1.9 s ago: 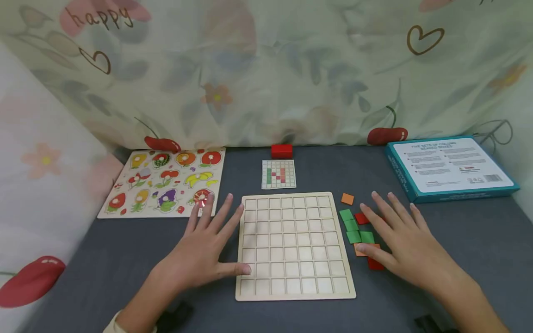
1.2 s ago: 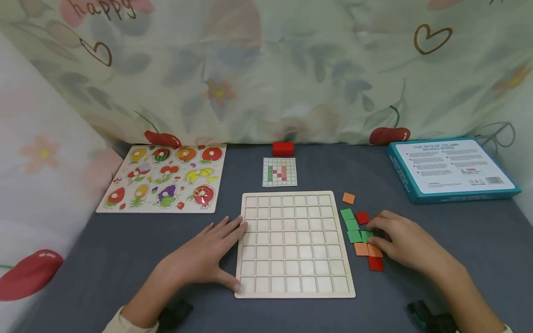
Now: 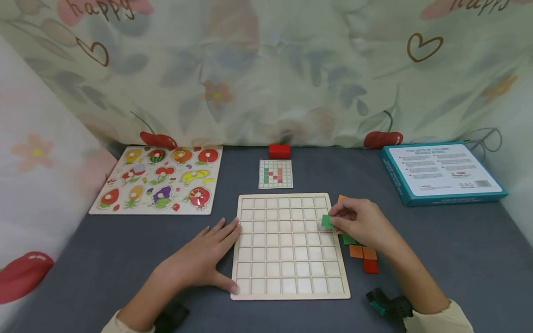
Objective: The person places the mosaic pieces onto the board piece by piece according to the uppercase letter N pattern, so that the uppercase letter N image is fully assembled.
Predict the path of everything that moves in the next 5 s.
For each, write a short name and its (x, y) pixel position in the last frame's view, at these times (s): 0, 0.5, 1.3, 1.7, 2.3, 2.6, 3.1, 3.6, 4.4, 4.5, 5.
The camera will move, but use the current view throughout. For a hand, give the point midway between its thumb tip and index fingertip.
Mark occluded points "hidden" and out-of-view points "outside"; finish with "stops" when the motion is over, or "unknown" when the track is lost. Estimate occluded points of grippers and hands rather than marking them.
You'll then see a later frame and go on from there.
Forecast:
green square tile: (327, 222) (297, 220) (263, 223) (260, 225) stops
green square tile: (342, 216) (342, 216) (342, 216) (342, 216) (342, 216) (342, 216) (341, 216) (341, 217) (340, 213) (339, 213) (319, 221)
right hand: (328, 217) (298, 216) (266, 218) (262, 220) (260, 225) (274, 222) (329, 213) (340, 214) (340, 209) (339, 209) (319, 217)

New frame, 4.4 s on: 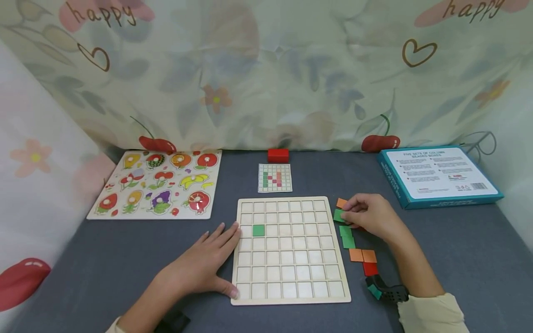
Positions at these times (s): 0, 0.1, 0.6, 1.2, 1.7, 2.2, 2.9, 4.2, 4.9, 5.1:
green square tile: (339, 216) (338, 215) (319, 224) (292, 229) (276, 235) (260, 242) stops
right hand: (339, 212) (338, 212) (319, 219) (294, 226) (278, 230) (263, 236) (261, 244) (343, 230) (346, 230) (346, 227)

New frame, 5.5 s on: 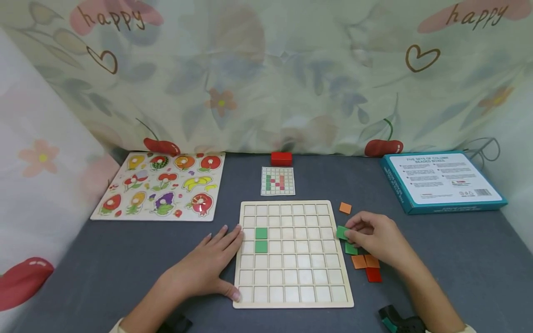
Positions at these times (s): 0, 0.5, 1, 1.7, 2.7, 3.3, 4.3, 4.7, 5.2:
green square tile: (342, 233) (327, 237) (308, 241) (273, 252) (261, 261) stops
right hand: (342, 228) (327, 231) (309, 236) (277, 247) (265, 257) (303, 249) (344, 245) (346, 241) (347, 234)

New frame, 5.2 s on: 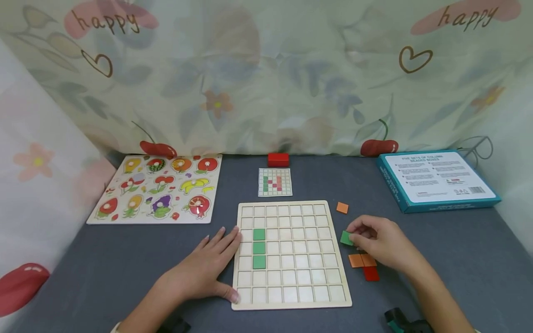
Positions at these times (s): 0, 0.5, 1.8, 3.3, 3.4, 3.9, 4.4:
green square tile: (346, 239) (313, 256) (258, 279) stops
right hand: (344, 233) (312, 249) (260, 271) (330, 258) (343, 263) (361, 268) (360, 265)

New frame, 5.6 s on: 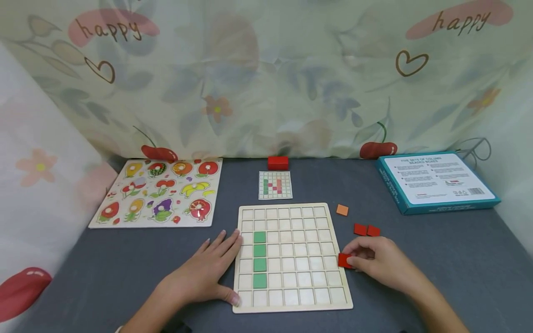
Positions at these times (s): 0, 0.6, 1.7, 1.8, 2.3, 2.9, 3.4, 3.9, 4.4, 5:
red square tile: (345, 261) (316, 254) (276, 248) stops
red square tile: (360, 229) (360, 229) (360, 229) (360, 229) (360, 229) (359, 230) (359, 230) (358, 233) (353, 234) (341, 238)
right hand: (341, 254) (314, 247) (276, 243) (275, 244) (272, 249) (330, 229) (352, 230) (353, 231) (350, 230) (339, 232)

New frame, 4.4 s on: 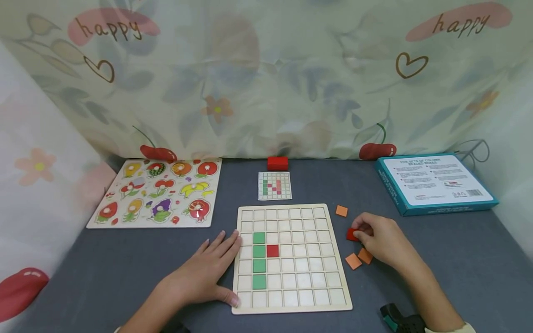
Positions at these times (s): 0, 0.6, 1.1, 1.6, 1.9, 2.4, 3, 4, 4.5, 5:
red square tile: (352, 235) (341, 239) (319, 247) (298, 255) (289, 260) (287, 266) stops
red square tile: (374, 234) (374, 234) (374, 234) (374, 234) (374, 234) (374, 234) (374, 234) (367, 235) (360, 238) (355, 235)
right hand: (350, 230) (338, 233) (316, 242) (297, 249) (288, 253) (285, 260) (312, 241) (363, 233) (356, 234) (353, 229)

